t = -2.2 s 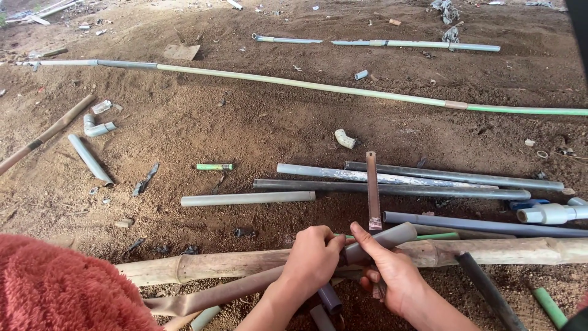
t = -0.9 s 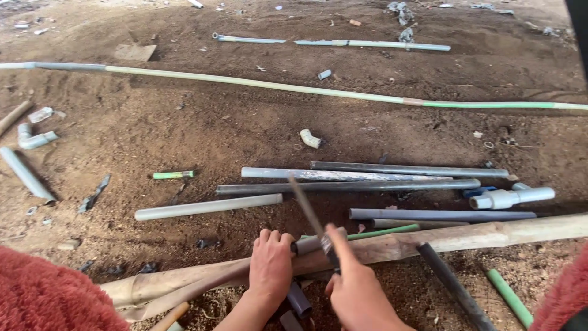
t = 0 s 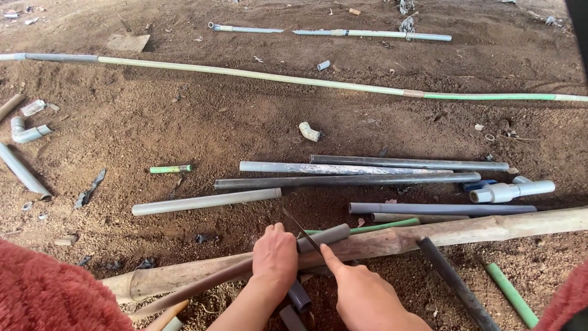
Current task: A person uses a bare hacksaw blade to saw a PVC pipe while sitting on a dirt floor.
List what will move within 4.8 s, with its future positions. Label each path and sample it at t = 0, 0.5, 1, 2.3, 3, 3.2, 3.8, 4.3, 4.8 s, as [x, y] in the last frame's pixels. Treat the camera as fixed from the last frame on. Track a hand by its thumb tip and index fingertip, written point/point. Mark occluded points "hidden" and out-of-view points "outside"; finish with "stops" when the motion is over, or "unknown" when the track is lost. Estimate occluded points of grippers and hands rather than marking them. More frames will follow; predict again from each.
bare hacksaw blade: [307, 236] [309, 237] [299, 250] [292, 252] [293, 249] [289, 251] [289, 233] [287, 238] [289, 240]
brownish PVC pipe with grey end and black band: [254, 264] [256, 271] [250, 271] [241, 272] [244, 274] stops
left hand: [287, 244]/[284, 245] [287, 246]/[285, 248] [277, 252]/[273, 248] [267, 252]/[267, 254] [271, 250]/[268, 254] [270, 252]/[269, 255] [279, 249]/[277, 252] stops
right hand: [355, 302]/[328, 248] [354, 306]/[328, 247] [351, 314]/[318, 253] [344, 322]/[317, 266] [339, 299]/[314, 256] [335, 304]/[310, 261] [327, 273]/[304, 245] [328, 282]/[305, 252] [333, 286]/[307, 254]

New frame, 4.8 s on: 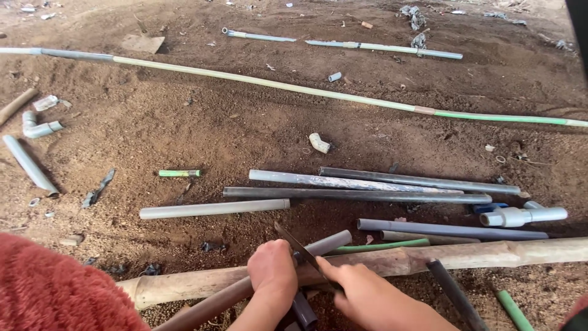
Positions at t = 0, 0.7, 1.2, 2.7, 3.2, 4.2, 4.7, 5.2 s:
right hand: [346, 301]/[320, 266] [333, 278]/[311, 250] [343, 295]/[319, 259] [361, 309]/[327, 270] [368, 309]/[333, 274] [370, 316]/[333, 277] [351, 309]/[320, 270] [349, 304]/[318, 266]

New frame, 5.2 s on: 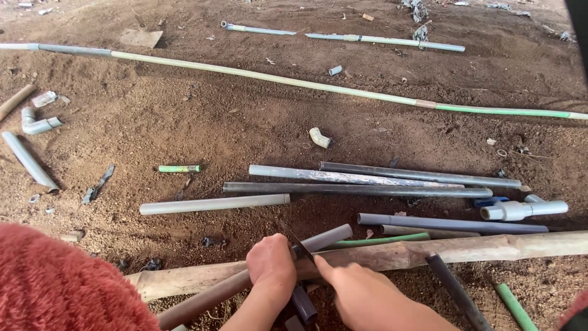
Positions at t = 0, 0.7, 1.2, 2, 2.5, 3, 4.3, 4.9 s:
bare hacksaw blade: [305, 250] [309, 253] [315, 251] [302, 238] [304, 237] [321, 235] [376, 218] [375, 224]
brownish PVC pipe with grey end and black band: [256, 275] [256, 274] [257, 273] [261, 272] [262, 271] [260, 270] [327, 289] [323, 284]
left hand: [283, 253]/[282, 259] [283, 252]/[284, 254] [289, 249]/[287, 254] [290, 250]/[288, 254] [289, 251]/[289, 254] [290, 255]/[290, 256] [365, 282]/[340, 286] [356, 279]/[345, 260]
right hand: [350, 297]/[319, 261] [364, 305]/[329, 272] [366, 298]/[332, 262] [346, 273]/[317, 248] [342, 280]/[317, 247] [352, 289]/[343, 239] [370, 246]/[365, 258] [368, 236]/[354, 250]

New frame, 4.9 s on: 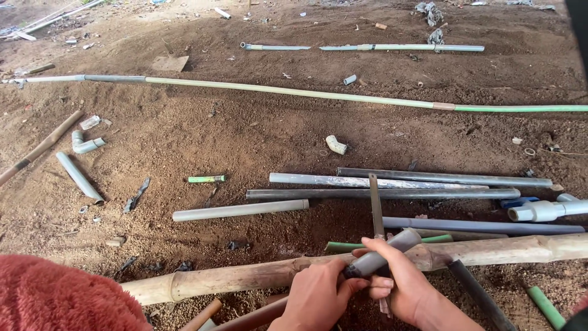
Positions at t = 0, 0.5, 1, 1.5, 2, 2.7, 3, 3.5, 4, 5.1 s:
bare hacksaw blade: [379, 228] [379, 228] [374, 228] [363, 230] [361, 235] [358, 237] [358, 237] [352, 238] [355, 223] [325, 266]
brownish PVC pipe with grey end and black band: [326, 289] [323, 291] [320, 289] [314, 289] [314, 294] [313, 294] [315, 293] [316, 296] [306, 273] [278, 280]
left hand: [359, 284]/[349, 265] [344, 279]/[348, 278] [343, 286]/[339, 278] [320, 223]/[334, 231] [277, 206]/[289, 207] [233, 229]/[240, 224] [236, 219]/[241, 214] [235, 190]/[233, 188] [308, 283]/[306, 263] [293, 276]/[293, 264]
right hand: [371, 240]/[358, 254] [363, 245]/[361, 272] [358, 249]/[358, 267] [351, 256]/[350, 268] [348, 262]/[347, 275] [346, 265]/[347, 275] [347, 264]/[348, 273] [343, 268]/[343, 281] [335, 237]/[337, 256] [374, 321]/[349, 285]

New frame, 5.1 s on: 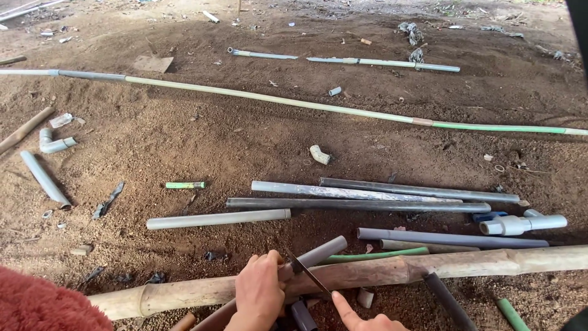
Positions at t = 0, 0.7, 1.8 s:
bare hacksaw blade: [310, 274] [297, 257] [295, 255]
left hand: [278, 284]/[278, 272] [286, 274]/[282, 273] [282, 268]/[278, 274]
right hand: [357, 329]/[333, 293] [330, 303]/[312, 271] [341, 299]/[312, 268]

